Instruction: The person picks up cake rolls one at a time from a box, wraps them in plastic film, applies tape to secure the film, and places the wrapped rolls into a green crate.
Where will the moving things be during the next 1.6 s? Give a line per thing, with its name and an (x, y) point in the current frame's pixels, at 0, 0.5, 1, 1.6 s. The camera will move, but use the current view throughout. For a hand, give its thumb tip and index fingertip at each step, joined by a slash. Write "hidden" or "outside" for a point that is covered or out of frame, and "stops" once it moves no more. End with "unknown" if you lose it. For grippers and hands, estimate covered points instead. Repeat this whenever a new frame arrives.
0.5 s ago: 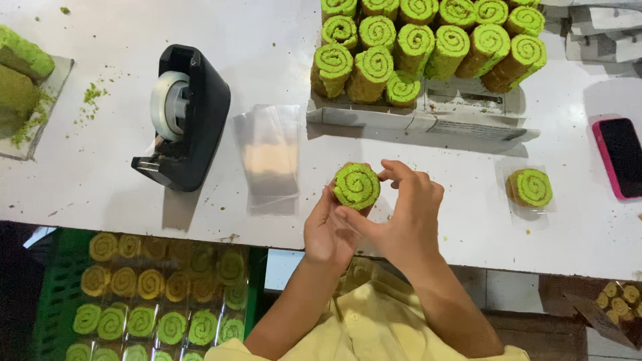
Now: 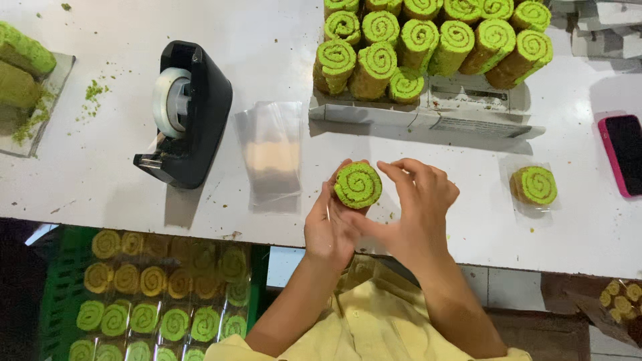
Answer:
left hand: (325, 184)/(347, 163) (314, 182)/(340, 163) (352, 193)/(346, 168) (357, 202)/(357, 171)
right hand: (347, 212)/(381, 165) (359, 204)/(366, 207) (363, 211)/(384, 205) (368, 204)/(375, 184)

